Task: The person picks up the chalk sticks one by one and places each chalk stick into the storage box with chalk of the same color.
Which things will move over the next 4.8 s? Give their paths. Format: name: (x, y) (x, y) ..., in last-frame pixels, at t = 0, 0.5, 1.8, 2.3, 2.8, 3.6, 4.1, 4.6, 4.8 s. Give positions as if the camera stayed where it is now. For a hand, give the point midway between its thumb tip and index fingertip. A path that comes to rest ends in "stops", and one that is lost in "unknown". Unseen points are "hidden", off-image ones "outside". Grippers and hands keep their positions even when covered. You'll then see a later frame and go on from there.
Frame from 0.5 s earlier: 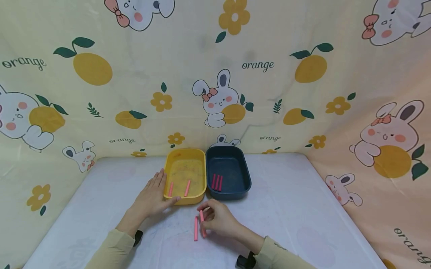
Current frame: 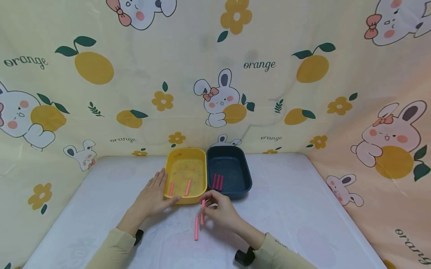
pink chalk stick: (203, 212) (201, 202) (181, 183) (176, 186) (175, 187) (175, 189) stops
right hand: (205, 204) (205, 191) (186, 173) (180, 176) (178, 179) stops

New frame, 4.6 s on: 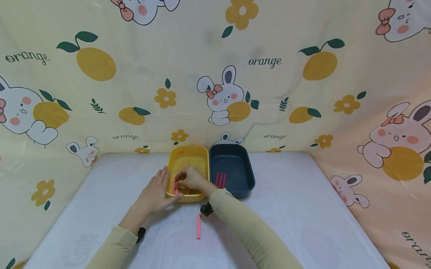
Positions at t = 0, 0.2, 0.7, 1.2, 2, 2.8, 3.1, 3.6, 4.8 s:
right hand: (180, 182) (179, 180) (183, 172) (186, 172) (193, 196) (200, 215) (200, 218) (199, 222) (197, 223)

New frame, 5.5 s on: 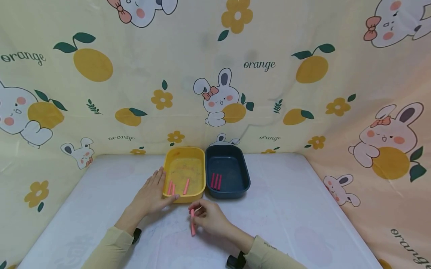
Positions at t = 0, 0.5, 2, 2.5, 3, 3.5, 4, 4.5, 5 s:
pink chalk stick: (193, 223) (193, 211) (181, 182) (177, 184) (176, 187) stops
right hand: (194, 214) (196, 202) (185, 173) (180, 177) (178, 179) stops

